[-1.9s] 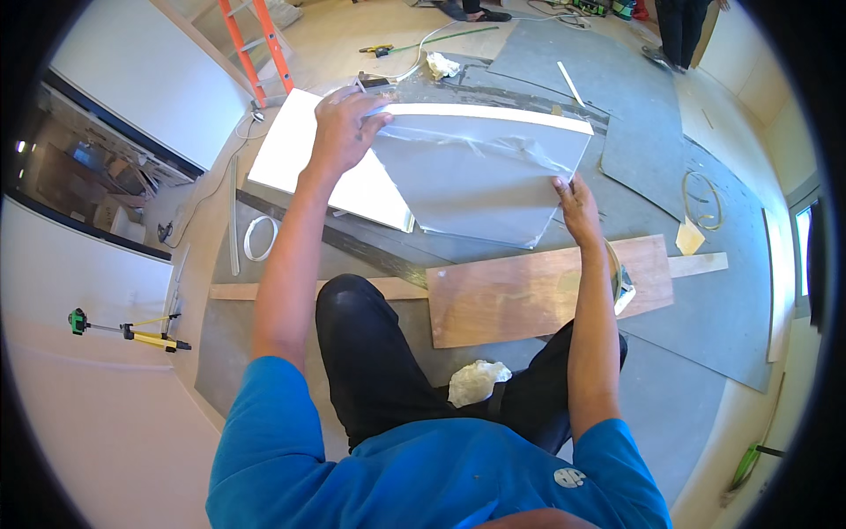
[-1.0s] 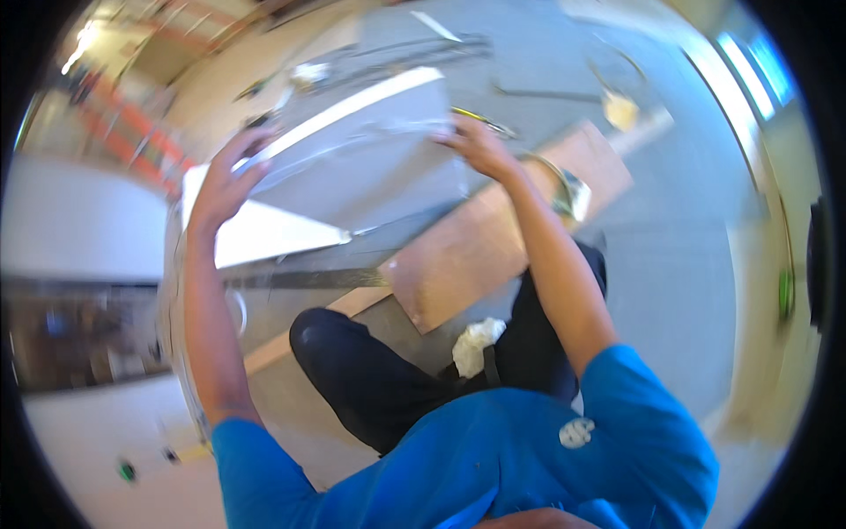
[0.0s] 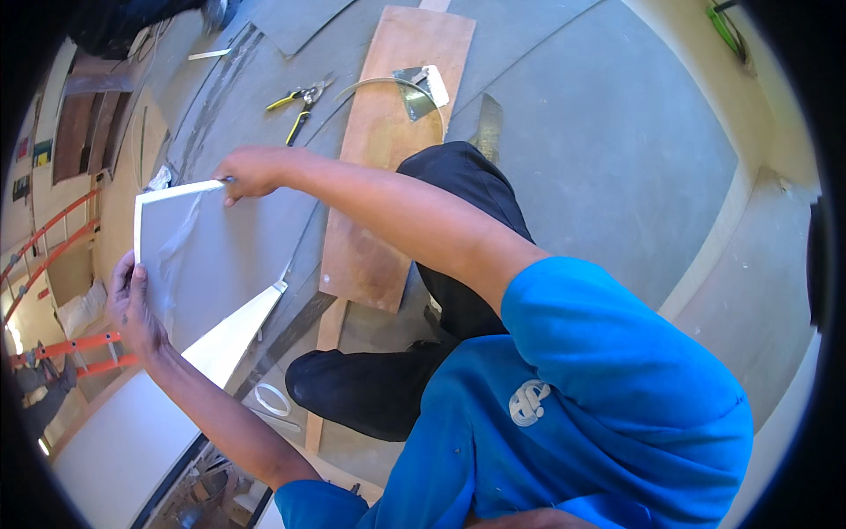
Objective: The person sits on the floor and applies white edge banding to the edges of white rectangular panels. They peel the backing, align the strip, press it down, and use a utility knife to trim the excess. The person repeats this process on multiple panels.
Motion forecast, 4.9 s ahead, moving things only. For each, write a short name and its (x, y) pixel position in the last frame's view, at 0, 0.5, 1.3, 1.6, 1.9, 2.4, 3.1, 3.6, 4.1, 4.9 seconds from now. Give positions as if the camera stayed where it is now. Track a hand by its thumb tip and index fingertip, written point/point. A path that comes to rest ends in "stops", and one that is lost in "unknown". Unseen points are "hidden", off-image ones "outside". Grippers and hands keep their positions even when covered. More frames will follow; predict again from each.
white cabinet door panel with grey film face and hinges: (205, 262) (207, 255) (202, 269) (200, 274) (190, 279) (191, 274) (201, 273) (198, 296) (195, 315) (203, 325)
left hand: (141, 263)/(136, 250) (148, 255)/(138, 246) (153, 256)/(145, 249) (153, 254)/(146, 247) (147, 256)/(147, 245) (155, 246)/(151, 245) (151, 289)/(150, 281) (158, 291)/(157, 295) (158, 342)/(143, 324) (174, 338)/(165, 335)
right hand: (229, 205)/(229, 190) (235, 198)/(230, 183) (145, 219)/(154, 194) (144, 220)/(156, 196) (143, 223)/(150, 182) (150, 227)/(163, 189) (137, 179)/(145, 144) (155, 270)/(155, 256) (138, 274)/(132, 254) (166, 323)/(156, 300)

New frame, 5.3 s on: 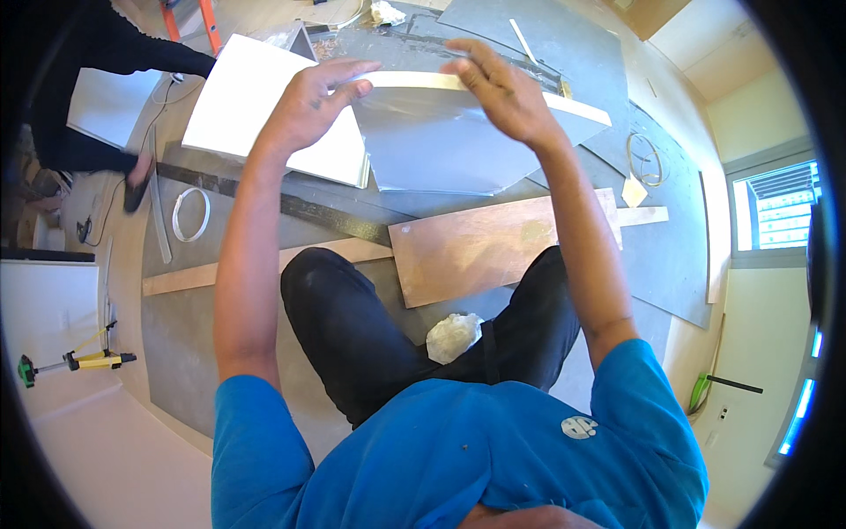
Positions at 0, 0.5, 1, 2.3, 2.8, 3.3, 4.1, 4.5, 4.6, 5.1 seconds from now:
white cabinet door panel with grey film face and hinges: (447, 139) (422, 143) (412, 142) (439, 117) (442, 114) (461, 113) (474, 109) (494, 114) (497, 114) (507, 123)
left hand: (373, 82)/(380, 67) (367, 83)/(372, 73) (364, 94)/(371, 82) (365, 22)/(359, 20) (342, 21)/(343, 13) (402, 22)/(406, 8) (471, 43)/(442, 36) (534, 60)/(521, 54) (533, 62)/(522, 57) (527, 66)/(516, 61)
right hand: (456, 63)/(454, 48) (384, 89)/(396, 82) (385, 95)/(400, 96) (455, 45)/(447, 29) (461, 55)/(459, 26) (451, 55)/(455, 26) (537, 58)/(548, 62) (542, 63)/(552, 65) (545, 67)/(553, 68) (564, 74)/(556, 72)

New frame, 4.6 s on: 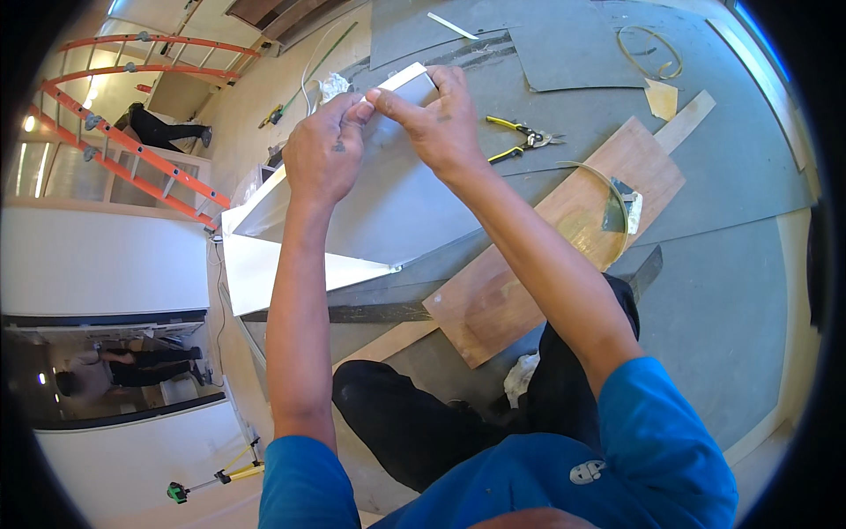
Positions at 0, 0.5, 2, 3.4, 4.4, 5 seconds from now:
white cabinet door panel with grey film face and hinges: (377, 189) (388, 192) (426, 189) (385, 200) (336, 247) (325, 255)
left hand: (363, 104)/(362, 102) (360, 115)/(356, 115) (384, 116)/(379, 91) (363, 125)/(357, 124) (280, 216)/(275, 211) (256, 238)/(242, 220)
right hand: (370, 102)/(403, 76) (389, 88)/(400, 83) (385, 91)/(397, 88) (405, 100)/(415, 89) (318, 185)/(327, 161) (305, 200)/(309, 187)

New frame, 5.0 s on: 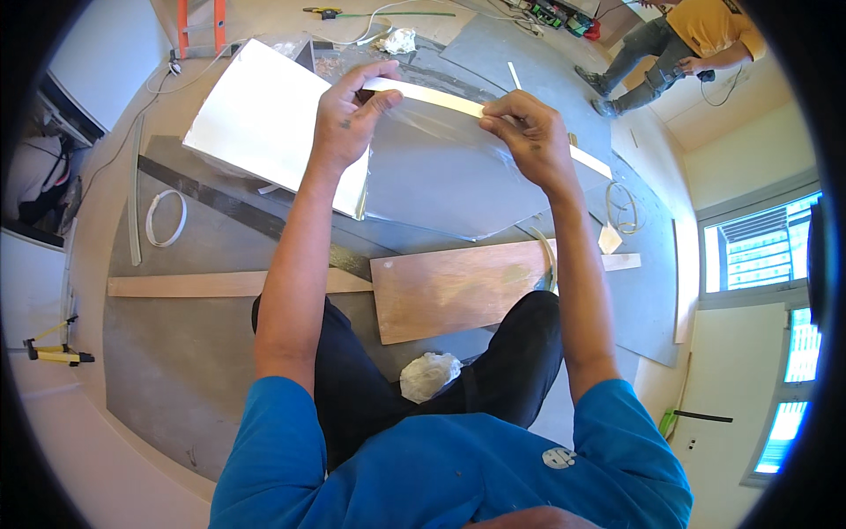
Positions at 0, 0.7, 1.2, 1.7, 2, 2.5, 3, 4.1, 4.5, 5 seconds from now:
white cabinet door panel with grey film face and hinges: (449, 165) (429, 169) (450, 169) (458, 171) (454, 176) (445, 182) (476, 188) (487, 172) stops
left hand: (402, 93)/(394, 65) (397, 90)/(387, 70) (386, 89)/(382, 76) (373, 87)/(362, 69) (378, 82)/(364, 67) (461, 59)/(458, 30) (504, 117)/(492, 84) (468, 118)/(454, 99) (472, 111)/(454, 91) (469, 109)/(454, 87)
right hand: (483, 119)/(490, 114) (420, 113)/(401, 89) (413, 122)/(406, 87) (426, 154)/(448, 82) (519, 174)/(540, 106) (522, 171)/(560, 99) unknown

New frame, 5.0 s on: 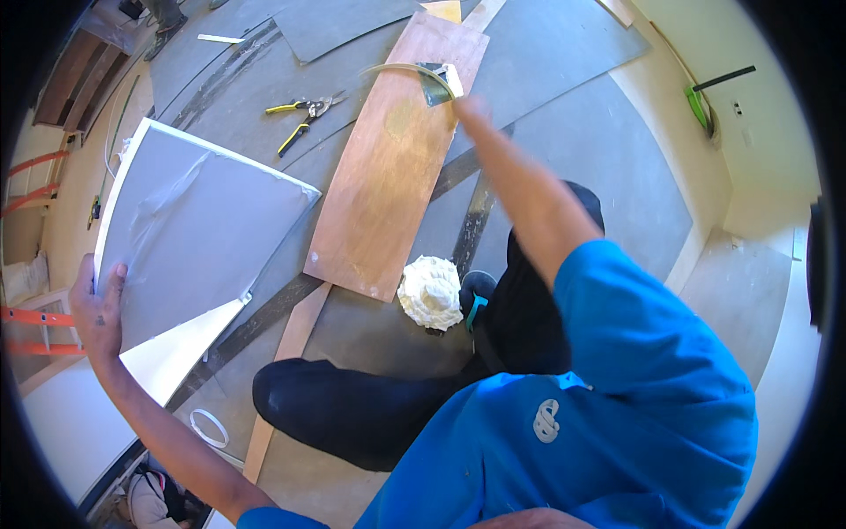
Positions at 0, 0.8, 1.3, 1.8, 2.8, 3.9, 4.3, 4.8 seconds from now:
white cabinet door panel with grey film face and hinges: (192, 225) (183, 251) (180, 250) (179, 250) (184, 248) (283, 335) (274, 333) (279, 313)
blue scraper with white grip: (440, 83) (430, 84) (437, 83) (433, 83) (407, 77) (430, 86) stops
short curved edge banding strip: (426, 71) (426, 71) (456, 63) (408, 90) stops
left hand: (117, 264)/(104, 264) (109, 284)/(95, 270) (106, 281)/(90, 267) (105, 281)/(89, 267) (110, 284)/(93, 270) (302, 443)/(276, 416) (294, 435)/(284, 410) (315, 441)/(289, 372)
right hand: (450, 109)/(457, 112) (434, 86)/(445, 82) (462, 56)/(444, 69) (440, 72)/(451, 76) (404, 100)/(413, 88) (422, 61)/(433, 64) (417, 63)/(420, 65) (425, 64)/(424, 62)

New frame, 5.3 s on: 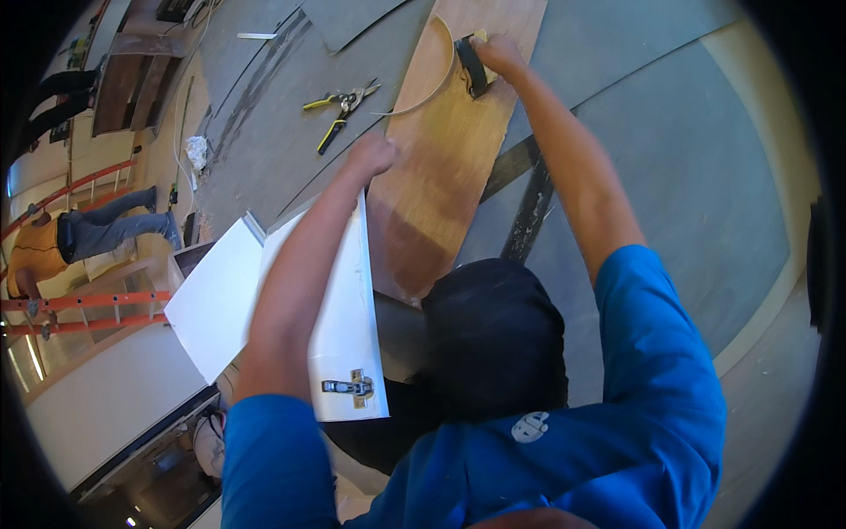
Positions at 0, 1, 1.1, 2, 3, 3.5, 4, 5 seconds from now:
wide plywood board: (443, 145) (460, 139) (464, 136) (450, 136) (435, 153) (455, 127) (478, 83) (436, 159)
blue scraper with white grip: (476, 65) (634, 80) (641, 94) (623, 102) stops
short curved edge banding strip: (444, 77) (444, 77) (444, 77) (437, 80) (682, 195) stops
left hand: (393, 140)/(381, 142) (417, 134)/(386, 129) (417, 132)/(385, 128) (417, 141)/(382, 127) (397, 152)/(376, 130) (412, 107)/(405, 112) (513, 80)/(499, 75) (244, 350)/(260, 341)
right hand: (467, 39)/(482, 47) (643, 52)/(650, 76) (643, 64)/(654, 85) (446, 39)/(449, 40) (597, 171)/(598, 150) (516, 213)/(521, 186) (514, 139)/(493, 131) (418, 208)/(414, 205)

